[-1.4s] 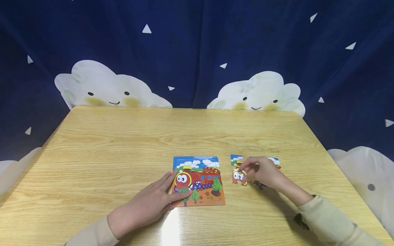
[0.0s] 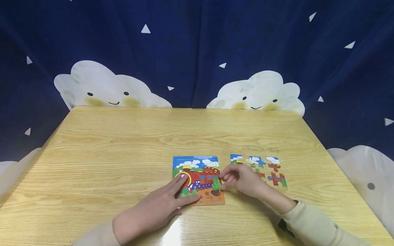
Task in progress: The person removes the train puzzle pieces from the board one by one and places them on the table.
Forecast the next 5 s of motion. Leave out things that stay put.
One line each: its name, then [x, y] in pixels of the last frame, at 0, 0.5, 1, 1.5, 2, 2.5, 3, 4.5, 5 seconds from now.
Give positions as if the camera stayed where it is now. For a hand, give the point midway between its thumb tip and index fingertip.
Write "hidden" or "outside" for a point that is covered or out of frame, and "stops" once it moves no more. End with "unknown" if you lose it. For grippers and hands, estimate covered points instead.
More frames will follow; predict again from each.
corner puzzle piece with tree and brown rock: [215, 191] [214, 190] [215, 190] [213, 189] [222, 189] [245, 189] [269, 193] [282, 199] [283, 197]
left hand: [193, 203] [204, 213] [204, 213] unknown
right hand: [222, 183] [217, 191] [217, 191] [216, 190] [226, 188] [249, 187] [272, 190] [279, 188] [235, 183]

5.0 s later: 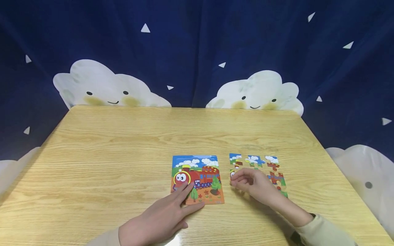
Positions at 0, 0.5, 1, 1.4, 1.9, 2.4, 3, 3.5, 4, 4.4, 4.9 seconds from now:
edge puzzle piece with narrow tree and wheels: [196, 192] [196, 192] [197, 192] [197, 192] [198, 191] [216, 187] [240, 186] [258, 191] [260, 195] stops
right hand: [234, 182] [212, 186] [207, 186] [205, 189] [203, 189] [220, 184] [245, 182] [262, 188] [264, 193] [265, 192] [250, 187]

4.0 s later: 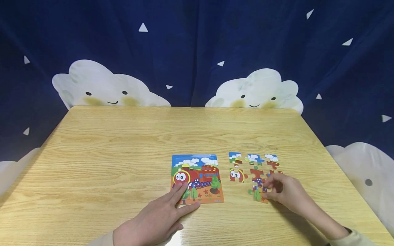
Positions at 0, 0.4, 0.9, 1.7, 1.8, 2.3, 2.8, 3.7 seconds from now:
corner puzzle piece with round green tree: [185, 194] [185, 194] [185, 194] [185, 194] [185, 194] [182, 193] [182, 192] [219, 182]
left hand: [191, 213] [192, 212] [193, 213] [185, 212] stops
right hand: [264, 191] [264, 190] [250, 186] [202, 183] [197, 183] [190, 185] [185, 188] [220, 177]

